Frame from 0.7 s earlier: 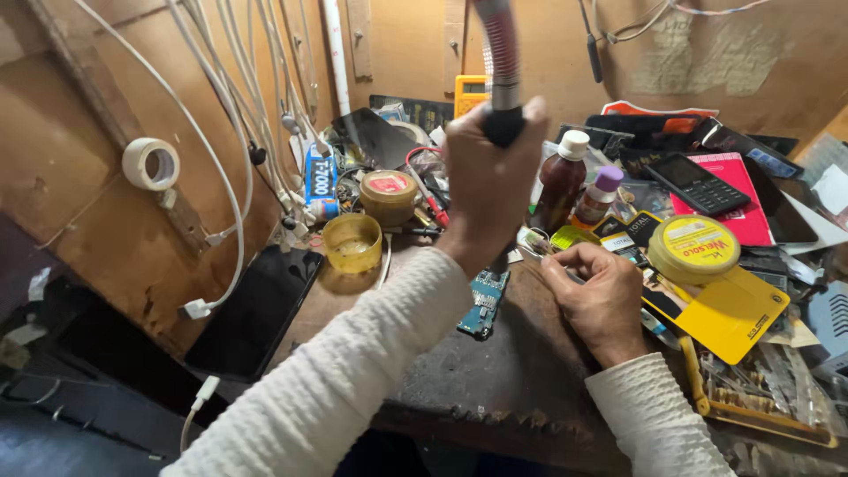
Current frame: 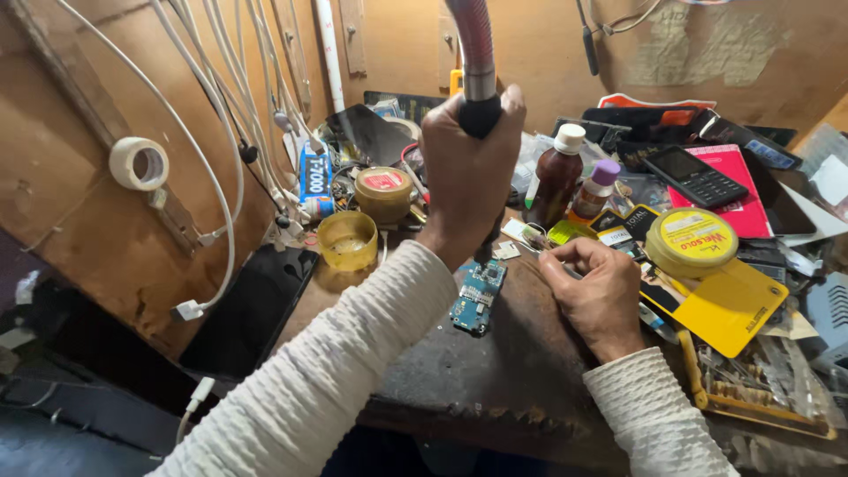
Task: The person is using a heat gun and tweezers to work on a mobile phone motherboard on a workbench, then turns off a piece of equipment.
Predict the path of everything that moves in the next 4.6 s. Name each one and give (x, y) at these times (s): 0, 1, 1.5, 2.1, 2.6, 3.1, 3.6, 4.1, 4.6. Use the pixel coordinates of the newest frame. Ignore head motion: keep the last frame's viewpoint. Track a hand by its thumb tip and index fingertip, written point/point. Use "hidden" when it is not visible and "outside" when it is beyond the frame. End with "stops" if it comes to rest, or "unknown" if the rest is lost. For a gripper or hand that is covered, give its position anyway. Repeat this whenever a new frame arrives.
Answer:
black heat gun with red hose: (480, 125) (480, 120) (501, 125) (394, 169) (236, 221) outside hidden hidden outside
metal tweezers: (559, 262) (551, 263) (546, 264) (528, 278) (283, 338) (283, 338) (283, 338) hidden hidden
left hand: (514, 93)/(505, 133) (525, 88)/(517, 128) (531, 95)/(525, 132) (454, 98)/(460, 167) (219, 165)/(273, 190) outside outside outside outside
right hand: (543, 253)/(552, 257) (543, 254)/(550, 258) (542, 256)/(550, 261) (539, 263)/(553, 262) (513, 239)/(529, 231) (103, 221)/(114, 254) unknown

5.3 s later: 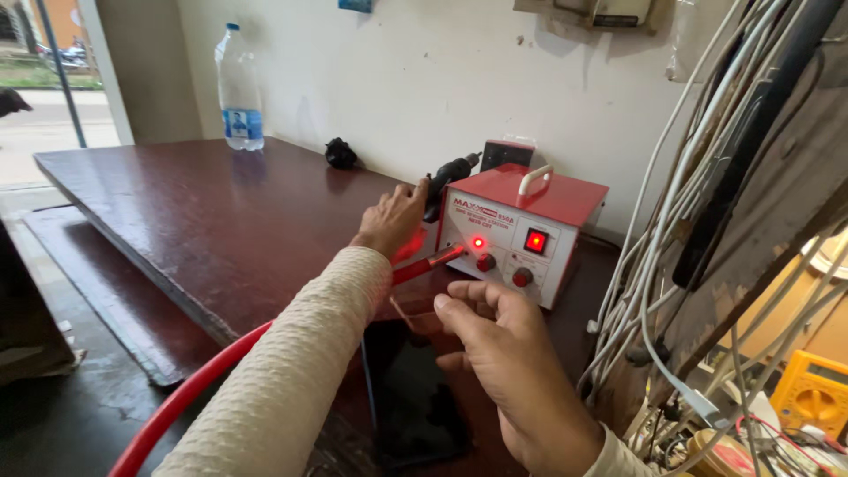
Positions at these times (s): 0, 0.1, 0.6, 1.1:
left hand: (418, 217)/(423, 178) (419, 222)/(419, 175) (492, 259)/(507, 186) (488, 284)/(487, 228)
right hand: (443, 294)/(446, 292) (442, 297)/(447, 289) (465, 294)/(507, 259) (429, 377)/(486, 306)

